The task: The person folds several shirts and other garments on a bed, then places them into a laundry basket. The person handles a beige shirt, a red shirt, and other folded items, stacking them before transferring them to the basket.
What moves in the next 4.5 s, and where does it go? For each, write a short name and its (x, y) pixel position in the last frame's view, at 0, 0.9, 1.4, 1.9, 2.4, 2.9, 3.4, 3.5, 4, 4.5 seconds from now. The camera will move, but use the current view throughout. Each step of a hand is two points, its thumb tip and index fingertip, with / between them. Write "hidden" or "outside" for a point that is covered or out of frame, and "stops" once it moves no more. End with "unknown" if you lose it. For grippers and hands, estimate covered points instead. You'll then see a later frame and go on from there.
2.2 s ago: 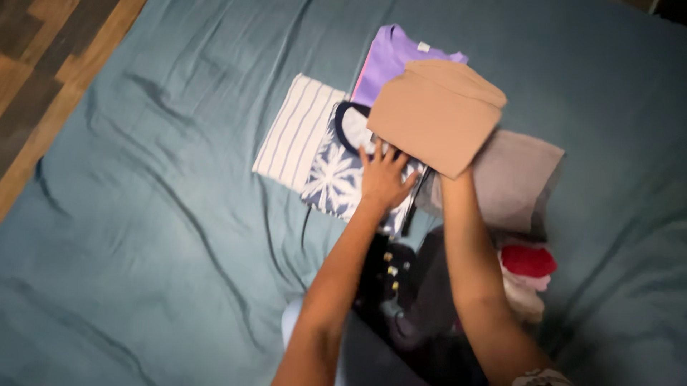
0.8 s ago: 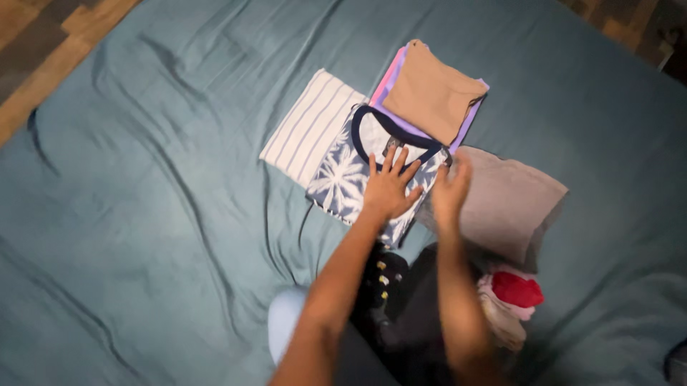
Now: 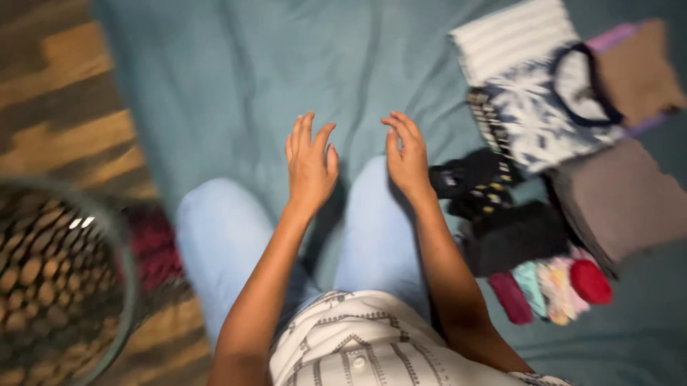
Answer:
red T-shirt: (153, 249) (105, 263) (132, 257) (97, 267) (70, 196) (284, 141) (289, 133) (286, 140) (267, 107) (270, 94)
left hand: (331, 148)/(331, 126) (119, 260)/(121, 258) (173, 276)/(166, 278) (56, 223)/(99, 248) (114, 242)/(55, 214) (227, 155)/(207, 139) (222, 147)/(216, 135) (192, 131)/(198, 129) (201, 80)/(174, 61) (233, 136)/(242, 134)
right hand: (391, 131)/(386, 120) (106, 240)/(108, 235) (148, 240)/(150, 233) (132, 257)/(110, 210) (125, 112)/(106, 111) (371, 100)/(375, 89) (332, 148)/(326, 141) (347, 120)/(343, 123) (350, 30)/(353, 21) (356, 128)/(350, 125)

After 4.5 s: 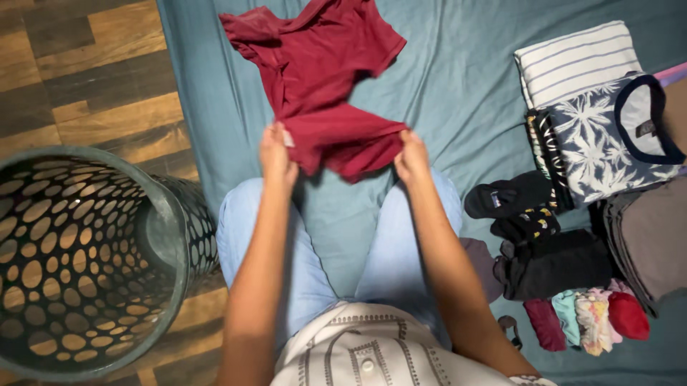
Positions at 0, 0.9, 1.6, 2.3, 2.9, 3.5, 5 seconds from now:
red T-shirt: (324, 86) (337, 88) (335, 109) (333, 144) (351, 151) (347, 154) (370, 134)
left hand: (281, 124)/(290, 123) (363, 154)/(361, 131) (321, 139)/(311, 115) (331, 164)/(333, 140) (322, 120)/(334, 116) (316, 110)/(352, 111) (398, 189)/(404, 171)
right hand: (401, 127)/(395, 123) (380, 142)/(384, 163) (389, 99)/(380, 98) (382, 132)/(373, 119) (389, 136)/(383, 123) (382, 125)/(380, 124) (334, 128)/(326, 123)

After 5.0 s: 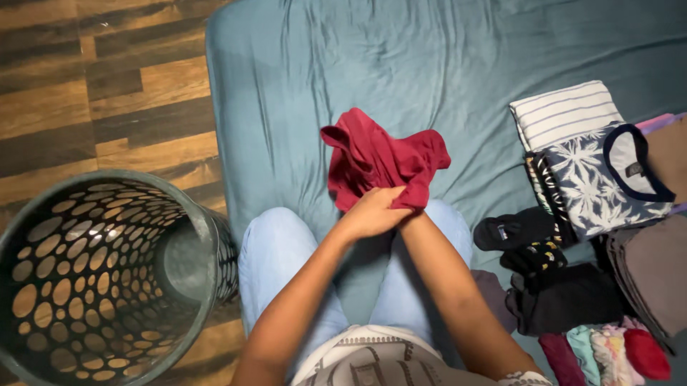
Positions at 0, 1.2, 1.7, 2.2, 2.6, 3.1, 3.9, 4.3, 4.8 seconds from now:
red T-shirt: (381, 161) (366, 132) (348, 137) (383, 99) (388, 130) (391, 86) (320, 99) (326, 112) (326, 117)
left hand: (408, 208)/(413, 192) (373, 157)/(365, 145) (385, 148)/(369, 141) (374, 99)/(353, 79) (304, 98)/(297, 91) (312, 88)/(326, 74) (239, 118)/(250, 115) (239, 131)/(249, 135) (285, 166)/(279, 166)
right hand: (349, 157)/(341, 153) (428, 104)/(424, 93) (392, 73)/(396, 73) (386, 49)/(385, 59) (487, 90)/(481, 53) outside (392, 113)/(391, 115) (462, 92)/(466, 93) (435, 131)/(432, 137)

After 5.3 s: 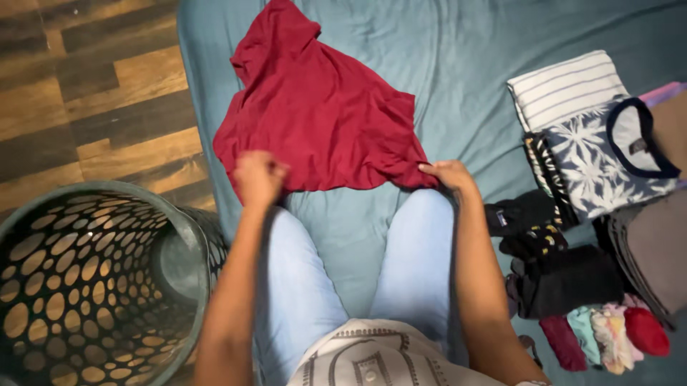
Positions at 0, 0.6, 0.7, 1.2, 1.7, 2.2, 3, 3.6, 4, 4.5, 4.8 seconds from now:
red T-shirt: (317, 116) (391, 127) (392, 129) (380, 129) (385, 132) (406, 126) outside (355, 71) (354, 90) (357, 82) (349, 88)
left hand: (284, 170)/(270, 163) (287, 138)/(278, 130) (290, 146)/(278, 127) (331, 134)/(336, 129) (336, 115)/(335, 112) (282, 154)/(266, 133) outside (271, 149)/(274, 137) (244, 157)/(246, 150) (268, 118)/(270, 120) (250, 124)/(256, 126)
right hand: (422, 167)/(429, 173) (541, 75)/(545, 78) (542, 72)/(550, 67) (527, 72)/(525, 67) (535, 88)/(531, 79) (603, 54)/(609, 39) outside (478, 127)/(475, 122) (475, 134)/(484, 121) (296, 166)/(300, 151) (322, 141)/(317, 143)

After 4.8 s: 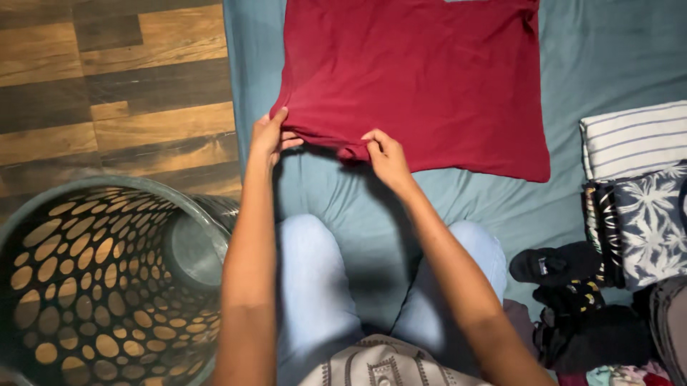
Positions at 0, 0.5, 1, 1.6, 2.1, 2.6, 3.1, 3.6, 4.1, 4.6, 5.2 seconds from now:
red T-shirt: (410, 84) (413, 82) (411, 87) (414, 77) (413, 86) (420, 67) (412, 84) (415, 67) (419, 67) (420, 68) (413, 51)
left hand: (285, 108)/(291, 109) (311, 162)/(311, 163) (330, 162)/(331, 165) (312, 177)/(317, 183) (295, 138)/(287, 141) (353, 84)/(353, 68) outside outside outside (394, 55)/(386, 26) (348, 157)/(331, 143)
right hand: (368, 143)/(361, 144) (345, 211)/(348, 162) (350, 170)/(347, 159) (367, 181)/(364, 182) (343, 199)/(340, 188) (475, 85)/(479, 73) (518, 15)/(545, 5) outside outside (437, 73)/(447, 49) (443, 145)/(452, 120)

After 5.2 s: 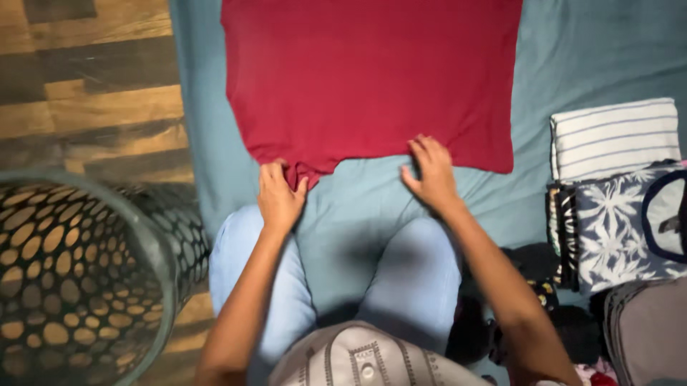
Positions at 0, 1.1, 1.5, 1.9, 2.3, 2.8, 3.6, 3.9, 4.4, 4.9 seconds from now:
red T-shirt: (370, 66) (384, 78) (378, 44) (387, 23) (382, 36) (375, 66) (382, 65) (390, 76) (390, 76) (387, 88)
left hand: (303, 178)/(284, 164) (285, 189)/(280, 173) (249, 58)/(255, 46) (261, 82)/(249, 81) (249, 83)/(243, 81) (235, 130)/(229, 126) (287, 66)/(274, 48) (287, 67)/(292, 68) (293, 109)/(283, 98) (321, 38)/outside
right hand: (402, 166)/(412, 141) (497, 177)/(496, 163) (531, 81)/(527, 77) (524, 81)/(521, 82) (510, 99)/(503, 102) (508, 119)/(506, 125) (374, 107)/(381, 84) (352, 95)/(350, 88) (371, 103)/(374, 99) (480, 46)/(478, 15)

